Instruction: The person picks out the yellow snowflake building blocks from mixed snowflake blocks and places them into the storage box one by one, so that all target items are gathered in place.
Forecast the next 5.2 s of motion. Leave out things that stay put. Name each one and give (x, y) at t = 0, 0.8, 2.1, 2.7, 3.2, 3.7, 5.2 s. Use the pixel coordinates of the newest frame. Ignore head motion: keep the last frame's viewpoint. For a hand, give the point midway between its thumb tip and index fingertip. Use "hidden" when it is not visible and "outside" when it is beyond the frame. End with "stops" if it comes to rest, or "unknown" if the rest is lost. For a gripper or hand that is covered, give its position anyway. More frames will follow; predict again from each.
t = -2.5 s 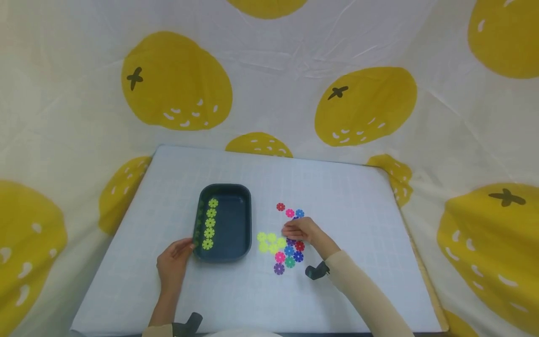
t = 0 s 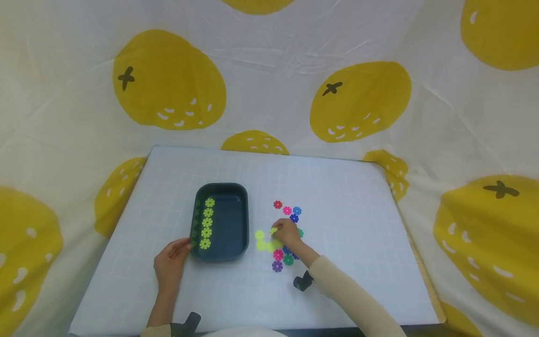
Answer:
yellow snowflake block: (274, 231) (278, 228) (285, 198) (274, 186) (251, 180) (227, 183) (218, 203)
right hand: (272, 234) (277, 228) (285, 197) (274, 183) (249, 177) (226, 180) (217, 200)

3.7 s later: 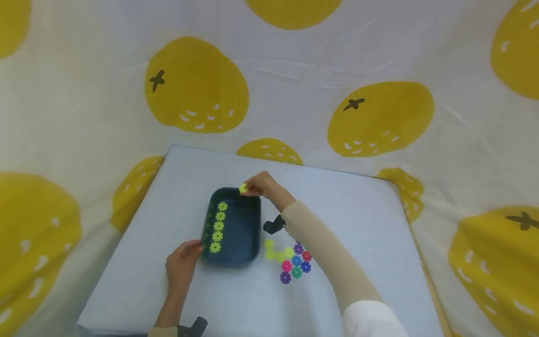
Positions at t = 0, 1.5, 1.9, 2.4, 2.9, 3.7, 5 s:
yellow snowflake block: (243, 188) (232, 208) stops
right hand: (242, 186) (231, 204) (237, 203) (239, 198) (248, 188) (283, 189) (285, 224)

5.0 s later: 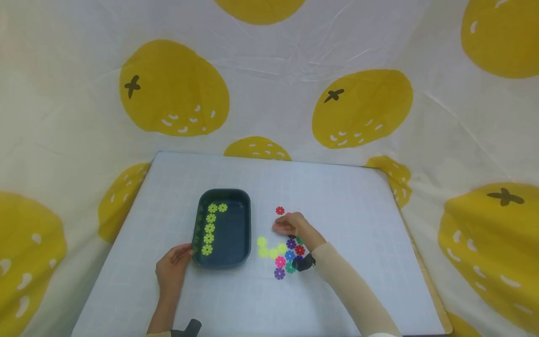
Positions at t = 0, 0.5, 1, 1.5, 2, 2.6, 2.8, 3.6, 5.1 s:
yellow snowflake block: (261, 242) (261, 242) (261, 242) (261, 242) (262, 240) (263, 236) (264, 234) (272, 228) (268, 186)
right hand: (275, 221) (272, 230) (267, 238) (261, 241) (260, 242) (261, 237) (262, 236) (271, 229) (268, 185)

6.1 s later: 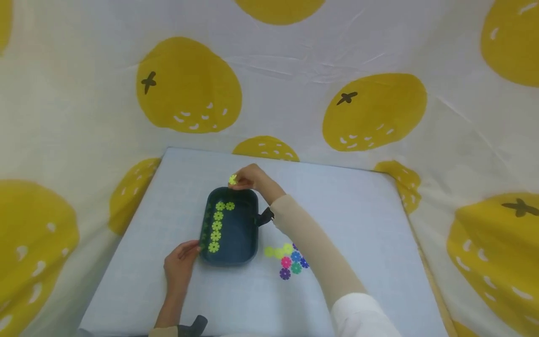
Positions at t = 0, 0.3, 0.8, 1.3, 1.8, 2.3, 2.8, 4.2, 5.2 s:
yellow snowflake block: hidden (230, 188) (228, 202) (229, 212) stops

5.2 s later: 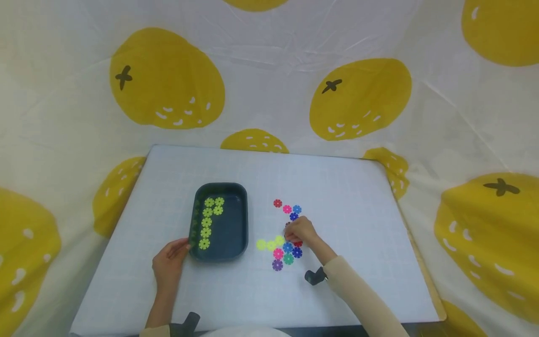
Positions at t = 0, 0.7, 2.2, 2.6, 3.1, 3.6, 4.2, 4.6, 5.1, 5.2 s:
yellow snowflake block: (279, 241) (278, 241) (281, 238) (287, 231) (295, 217) (300, 199) (296, 178) (278, 171) (251, 171) (243, 172)
right hand: (285, 232) (279, 241) (280, 237) (287, 229) (295, 215) (302, 195) (296, 175) (277, 168) (249, 166) (244, 168)

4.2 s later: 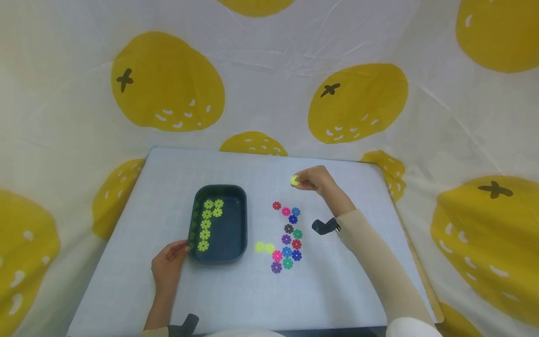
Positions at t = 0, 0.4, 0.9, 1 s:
yellow snowflake block: (295, 180) (277, 173) (251, 173) (243, 174)
right hand: (295, 177) (276, 170) (249, 168) (244, 170)

